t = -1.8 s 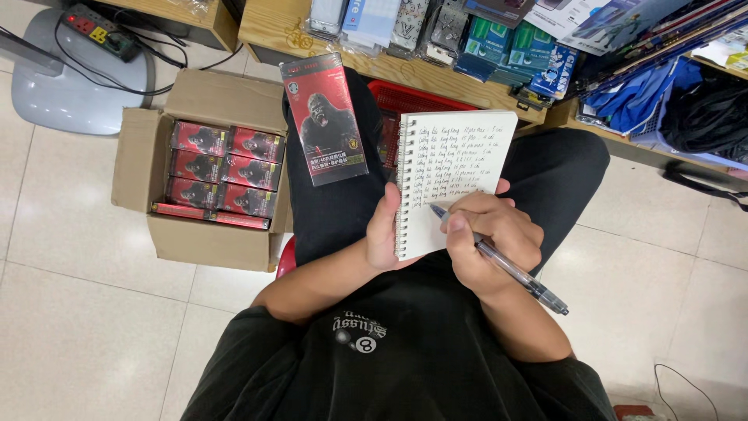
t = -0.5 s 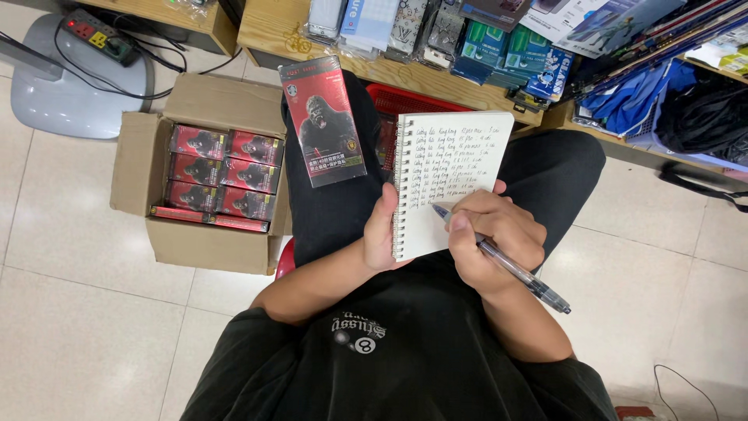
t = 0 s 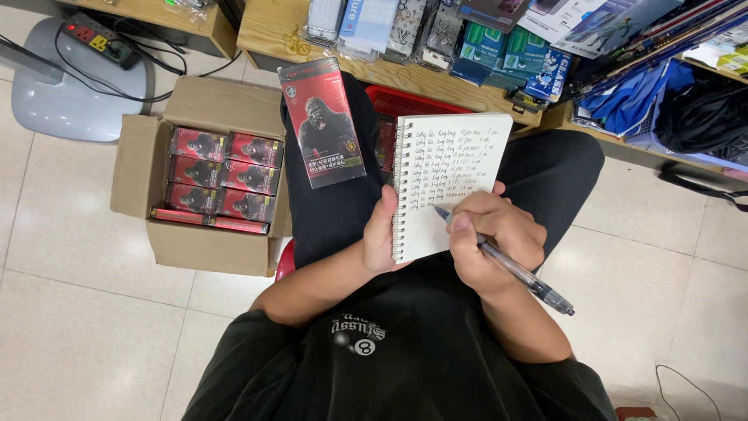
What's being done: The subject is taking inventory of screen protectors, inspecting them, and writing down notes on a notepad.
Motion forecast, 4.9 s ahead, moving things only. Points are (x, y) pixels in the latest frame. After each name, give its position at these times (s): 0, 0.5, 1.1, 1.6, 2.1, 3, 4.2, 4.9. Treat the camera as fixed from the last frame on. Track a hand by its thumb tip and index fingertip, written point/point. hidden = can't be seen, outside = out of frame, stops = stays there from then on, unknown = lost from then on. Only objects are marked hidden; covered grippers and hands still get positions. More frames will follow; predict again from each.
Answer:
clear and black pen: (505, 261) (505, 256) (513, 257) (512, 262) (517, 264) (523, 254) (525, 259) (527, 261)
right hand: (456, 207)/(467, 238) (459, 206)/(469, 239) (463, 207)/(471, 237) (467, 209)/(474, 241) (470, 210)/(479, 243) (476, 202)/(482, 233) (477, 207)/(485, 236) (482, 205)/(489, 237)

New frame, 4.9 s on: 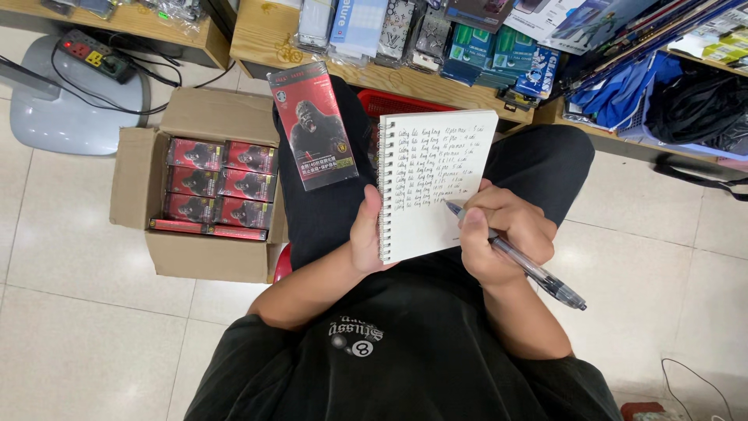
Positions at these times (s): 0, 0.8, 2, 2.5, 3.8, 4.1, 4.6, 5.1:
white spiral notepad: (434, 184) (435, 184) (429, 181) (406, 174) (397, 184) stops
clear and black pen: (517, 255) (517, 254) (526, 247) (531, 234) (495, 250) (498, 248) (505, 245) (507, 249)
left hand: (379, 182)/(441, 155) (377, 183)/(441, 155) (377, 183)/(436, 151) (347, 168)/(408, 132) (331, 195)/(429, 145) stops
right hand: (471, 202)/(480, 233) (474, 202)/(481, 233) (484, 195)/(486, 226) (497, 198)/(481, 203) (442, 200)/(447, 216) (446, 198)/(451, 218) (448, 196)/(452, 218) (452, 200)/(454, 219)

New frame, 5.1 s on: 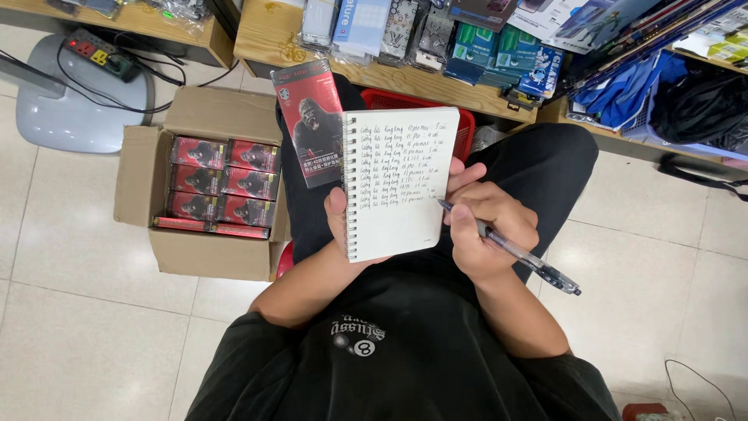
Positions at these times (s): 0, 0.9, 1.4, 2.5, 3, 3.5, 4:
white spiral notepad: (400, 182) (397, 181) (408, 172) (504, 48) (494, 43) (476, 37) (476, 37)
clear and black pen: (510, 247) (516, 246) (546, 222) (516, 60) hidden hidden hidden
stack of red gorilla-print screen protectors: (314, 123) (314, 123) (314, 123) (314, 123) (343, 121) (296, 160) (207, 173)
left hand: (332, 196)/(437, 142) (331, 196)/(434, 140) (355, 174)/(421, 129) (201, 178)/(199, 170) (318, 141)/(312, 134) (273, 173)/(284, 165) (202, 182)/(202, 191)
right hand: (455, 197)/(457, 216) (461, 196)/(461, 214) (515, 179)/(544, 207) (510, 71)/(502, 73) (506, 53)/(520, 50) (486, 59)/(492, 58) (465, 109)/(464, 109)

